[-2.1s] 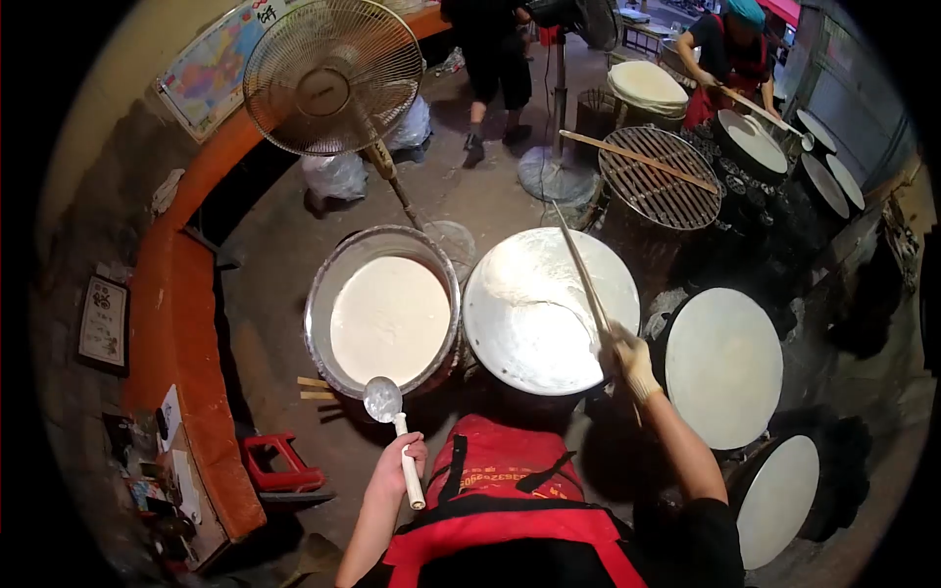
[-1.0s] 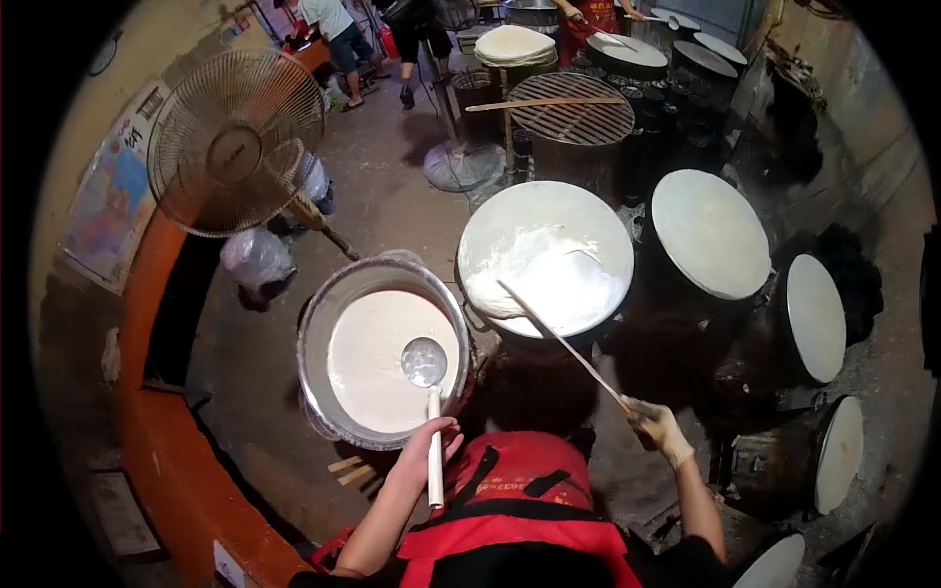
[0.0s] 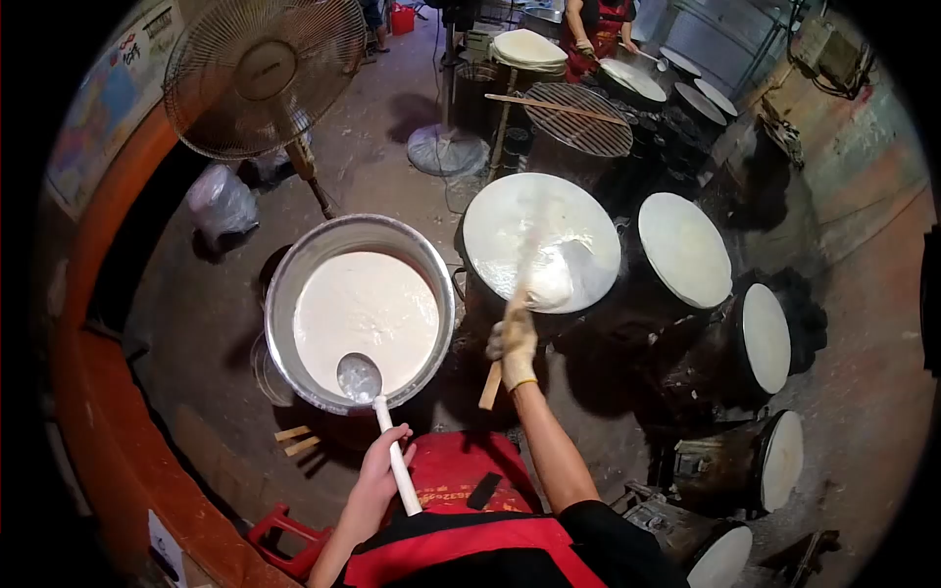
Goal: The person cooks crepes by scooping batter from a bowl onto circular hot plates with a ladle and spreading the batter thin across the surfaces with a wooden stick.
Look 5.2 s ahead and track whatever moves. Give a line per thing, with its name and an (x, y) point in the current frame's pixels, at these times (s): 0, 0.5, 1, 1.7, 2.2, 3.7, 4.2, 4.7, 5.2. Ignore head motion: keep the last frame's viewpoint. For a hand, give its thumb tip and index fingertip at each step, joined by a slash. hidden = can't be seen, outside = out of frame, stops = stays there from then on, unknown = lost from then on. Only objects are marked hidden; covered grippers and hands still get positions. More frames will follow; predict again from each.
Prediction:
metal ladle with white handle: (384, 422) (470, 398) (500, 364) (450, 327) (489, 270) (695, 493) (741, 516) (754, 515) (765, 492)
long flat wooden spreading stick: (518, 301) (537, 290) (560, 271) (558, 267) (576, 301) (687, 494) (736, 515) (750, 512) (760, 493)
left hand: (403, 429)/(402, 428) (490, 405)/(492, 405) (519, 374)/(521, 377) (459, 344)/(456, 349) (493, 282)/(486, 284) (695, 489)/(690, 496) (742, 511)/(736, 519) (755, 510)/(749, 517) (764, 489)/(758, 498)
right hand: (524, 311)/(506, 323) (565, 342)/(556, 340) (588, 314)/(584, 303) (554, 320)/(559, 311) (559, 361)/(571, 351) outside outside unknown

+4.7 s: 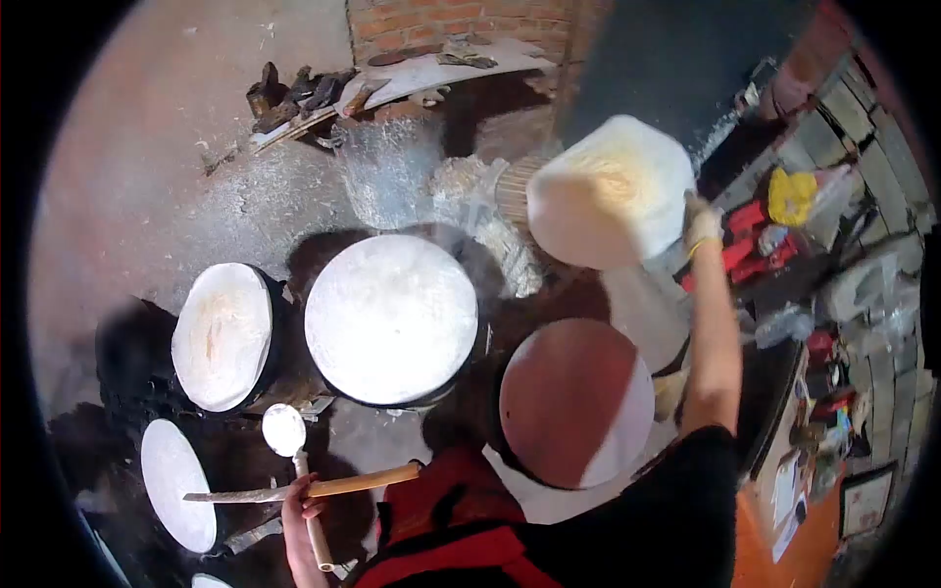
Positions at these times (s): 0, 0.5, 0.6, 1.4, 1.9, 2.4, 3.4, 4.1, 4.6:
metal ladle with white handle: (300, 470) (274, 486) (271, 487) (194, 506) (233, 484) (316, 494) outside outside hidden
long flat wooden spreading stick: (306, 490) (285, 506) (284, 504) (194, 527) (237, 500) (332, 518) outside outside outside
thin round cooked crepe: (610, 191) (557, 200) (546, 199) (395, 236) hidden hidden hidden hidden hidden
thin round cooked crepe: (222, 337) (222, 337) (222, 337) (218, 337) (489, 174) (560, 200) hidden hidden hidden
left hand: (296, 480)/(308, 478) (274, 497)/(286, 491) (273, 496)/(282, 491) (198, 507)/(204, 512) (233, 488)/(242, 485) (334, 537)/(317, 516) outside outside unknown
right hand: (681, 194)/(677, 194) (586, 247)/(582, 244) (572, 243)/(574, 240) (241, 301)/(248, 299) (541, 109)/(556, 104) (557, 230)/(554, 215) outside outside outside

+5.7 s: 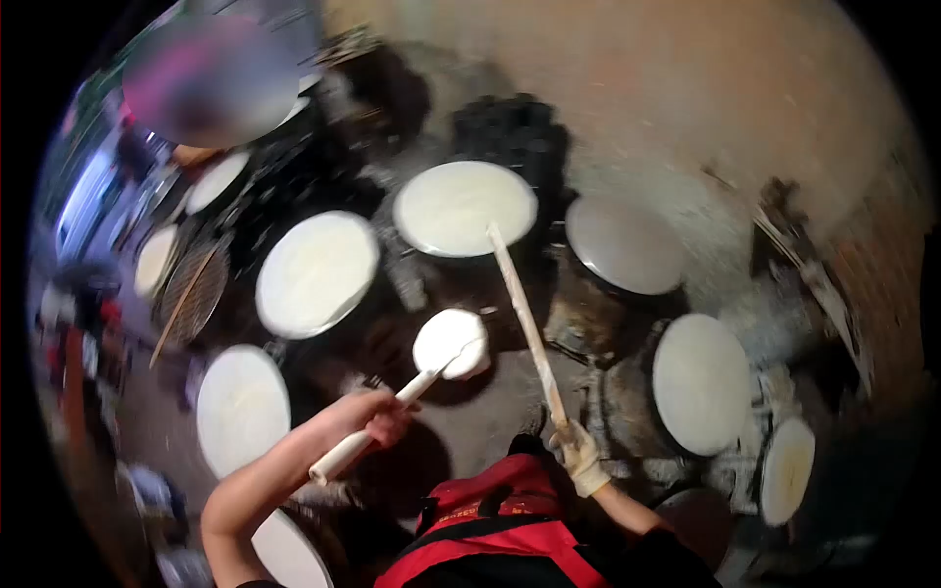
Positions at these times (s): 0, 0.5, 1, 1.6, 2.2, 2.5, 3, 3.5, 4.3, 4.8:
metal ladle with white handle: (409, 390) (684, 207) (659, 228) (593, 184) (536, 192) (525, 207) (527, 229) (535, 255) (534, 253) (429, 264)
long flat wooden spreading stick: (532, 338) (701, 222) (678, 272) (649, 263) (651, 249) (629, 227) (631, 233) (638, 230) (649, 268) (580, 226)
left hand: (397, 405)/(414, 406) (665, 218)/(669, 207) (656, 230)/(657, 224) (596, 189)/(590, 191) (538, 202)/(534, 208) (531, 222)/(532, 224) (542, 240)/(543, 246) (549, 265)/(551, 271) (541, 266)/(542, 272) (436, 282)/(439, 285)
right hand: (562, 432)/(556, 434) (702, 281)/(709, 262) (650, 309)/(659, 309) (631, 274)/(637, 271) (644, 261)/(638, 264) (627, 246)/(629, 241) (637, 262)/(637, 251) (668, 277)/(658, 261) (642, 300)/(647, 290) (561, 242)/(572, 235)

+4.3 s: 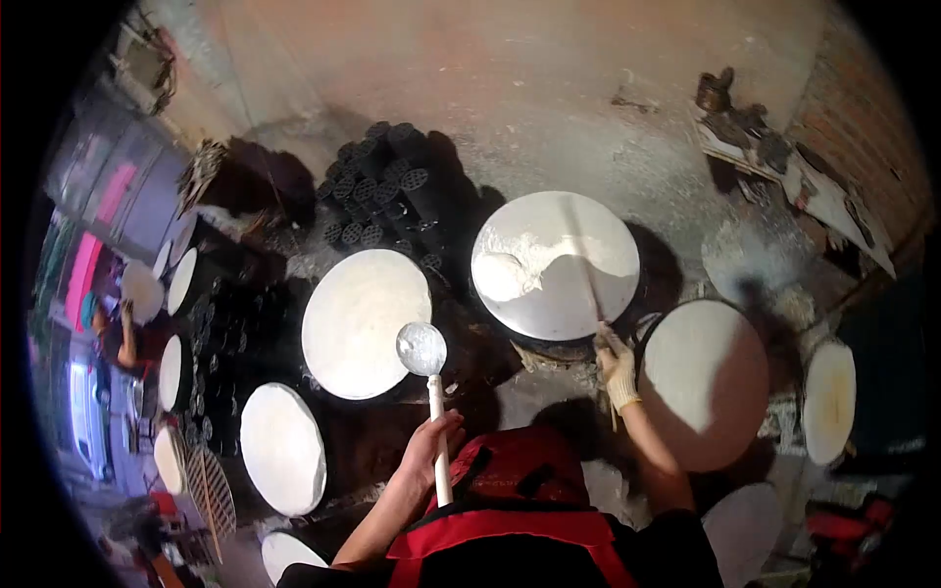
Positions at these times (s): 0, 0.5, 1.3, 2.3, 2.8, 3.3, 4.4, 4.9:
metal ladle with white handle: (435, 400) (353, 441) (356, 447) (474, 428) (484, 406) (490, 404) (448, 410) (645, 566)
long flat wooden spreading stick: (593, 301) (482, 308) (519, 334) (616, 290) (576, 315) (603, 305) (551, 385) outside
left hand: (449, 415)/(456, 414) (366, 461)/(374, 454) (369, 476)/(376, 461) (494, 453)/(500, 447) (494, 433)/(496, 423) (495, 422)/(499, 417) (454, 417)/(449, 420) (629, 575)/(634, 569)
right hand: (598, 348)/(601, 329) (469, 339)/(479, 321) (522, 335)/(508, 332) (605, 322)/(608, 309) (587, 353)/(588, 338) (613, 336)/(617, 323) (562, 465)/(572, 446) outside

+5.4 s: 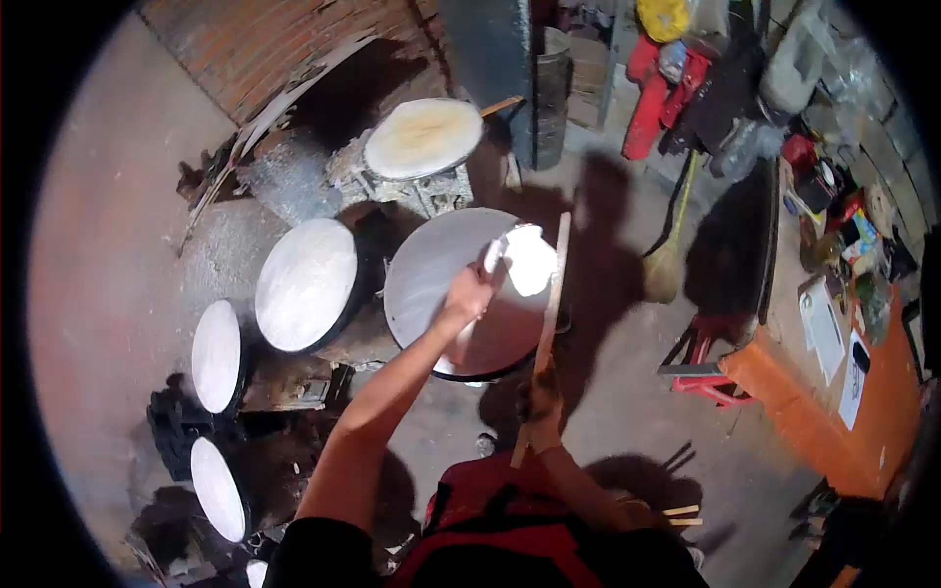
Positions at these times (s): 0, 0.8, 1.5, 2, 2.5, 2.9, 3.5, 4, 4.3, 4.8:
metal ladle with white handle: (482, 287) (289, 414) (311, 468) (328, 502) (476, 526) (491, 544) (480, 539) (446, 514) (400, 502) (398, 579)
long flat wooden spreading stick: (547, 338) (503, 320) (490, 309) (479, 300) (477, 300) (478, 287) (483, 268) (551, 266) (488, 388) (383, 349)
left hand: (494, 282)/(490, 277) (291, 402)/(298, 423) outside (340, 479)/(354, 487) (495, 521)/(497, 521) (506, 535)/(512, 536) (482, 538)/(492, 536) (458, 517)/(463, 520) (412, 511)/(414, 508) (409, 582)/(412, 582)
right hand: (532, 383)/(532, 371) (496, 356)/(504, 335) (499, 334)/(499, 321) (497, 325)/(492, 310) (502, 314)/(493, 304) (513, 295)/(507, 296) (547, 281)/(529, 277) (575, 322)/(567, 311) (551, 428)/(544, 411) (382, 376)/(390, 359)

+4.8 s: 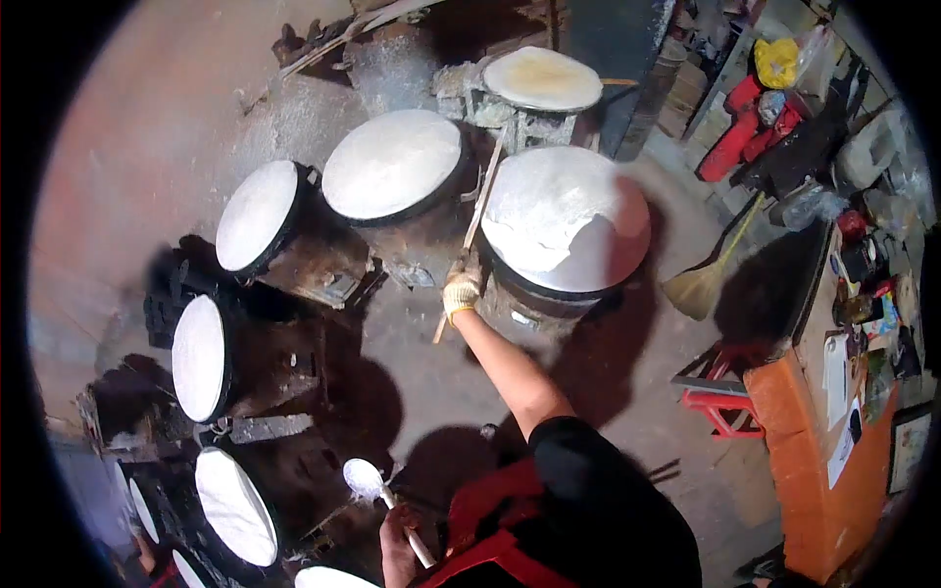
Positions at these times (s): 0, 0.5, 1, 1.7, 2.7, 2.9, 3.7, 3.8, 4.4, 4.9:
metal ladle with white handle: (390, 504) (406, 472) (457, 451) (546, 403) (588, 355) (582, 300) (581, 319) (552, 345) (447, 475) (321, 499)
long flat wooden spreading stick: (470, 238) (575, 303) (614, 285) (606, 283) (630, 255) (659, 267) (638, 272) (656, 278) (519, 311) (297, 355)
left hand: (401, 510)/(405, 512) (416, 477)/(420, 477) (471, 459)/(476, 457) (558, 410)/(561, 413) (602, 366)/(600, 369) (596, 311)/(594, 319) (592, 324)/(594, 323) (565, 355)/(565, 358) (455, 482)/(459, 478) (336, 499)/(340, 502)
right hand: (459, 264)/(473, 251) (564, 328)/(566, 320) (621, 314)/(610, 323) (649, 320)/(640, 322) (655, 305)/(651, 290) (664, 317)/(665, 299) (668, 330)/(665, 314) (663, 337)/(658, 325) (567, 361)/(562, 346) (344, 377)/(354, 390)

